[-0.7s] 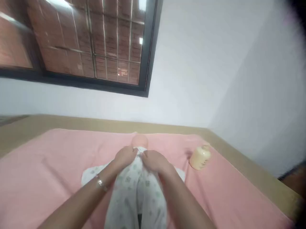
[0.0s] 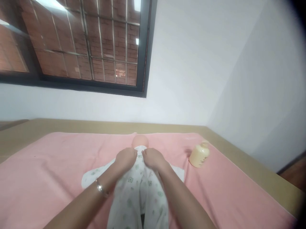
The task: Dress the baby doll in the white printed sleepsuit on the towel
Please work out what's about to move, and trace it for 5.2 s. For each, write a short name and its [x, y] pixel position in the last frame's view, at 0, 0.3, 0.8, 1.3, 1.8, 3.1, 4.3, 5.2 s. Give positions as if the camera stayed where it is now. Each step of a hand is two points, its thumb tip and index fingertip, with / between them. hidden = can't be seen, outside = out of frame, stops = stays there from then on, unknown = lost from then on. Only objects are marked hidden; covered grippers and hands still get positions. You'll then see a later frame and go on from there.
white printed sleepsuit: [139, 181] [139, 182] [139, 181] [139, 182] [139, 184] [138, 184] [139, 188] [137, 184]
left hand: [137, 153]/[134, 160] [137, 152]/[135, 159] [135, 159]/[133, 162] [135, 160]/[131, 164] [137, 155]/[133, 163] [137, 152]/[135, 159] [136, 150]/[136, 152] [138, 152]/[136, 153]

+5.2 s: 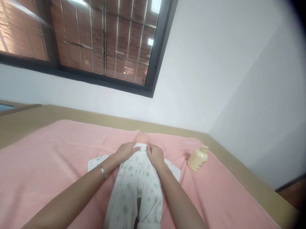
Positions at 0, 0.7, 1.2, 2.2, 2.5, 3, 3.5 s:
white printed sleepsuit: [137, 176] [138, 175] [131, 174] [133, 179] [133, 178] [135, 176] [145, 160]
left hand: [141, 147]/[138, 148] [138, 169]/[140, 161] [145, 204]/[148, 198] [141, 202]/[148, 203] [140, 201]/[148, 203] [138, 199]/[149, 199] [149, 169]/[158, 161]
right hand: [149, 147]/[149, 149] [149, 142]/[148, 136] [133, 159]/[130, 147] [141, 160]/[138, 148] [138, 160]/[134, 147] [137, 157]/[134, 146] [144, 150]/[138, 149]

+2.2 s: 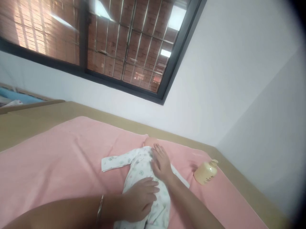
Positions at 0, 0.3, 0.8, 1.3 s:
white printed sleepsuit: [145, 178] [144, 177] [147, 176] [157, 162]
left hand: [151, 201]/[157, 204] [151, 201]/[157, 203] [149, 197]/[159, 200] [161, 172]/[169, 165]
right hand: [152, 162]/[150, 150] [149, 161]/[147, 149] [149, 158]/[147, 148] [157, 152]/[151, 151]

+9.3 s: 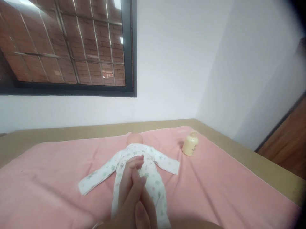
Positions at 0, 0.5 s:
left hand: [141, 174]/[142, 164] [142, 177]/[143, 170]
right hand: [134, 197]/[124, 192] [144, 191]/[116, 197]

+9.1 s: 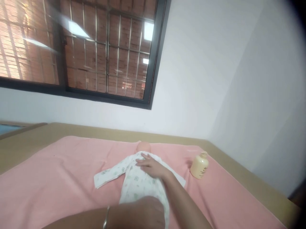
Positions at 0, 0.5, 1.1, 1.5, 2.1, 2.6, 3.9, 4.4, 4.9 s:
left hand: outside [144, 152]/[139, 156] [144, 156]/[140, 159] [143, 157]/[141, 161] [142, 160]/[142, 163] [144, 158]/[141, 163] [143, 156]/[140, 162] stops
right hand: [143, 170]/[136, 168] [148, 151]/[152, 158] [149, 153]/[150, 160] [147, 156]/[149, 162] [148, 153]/[151, 162] [148, 153]/[151, 162] [145, 154]/[149, 161] stops

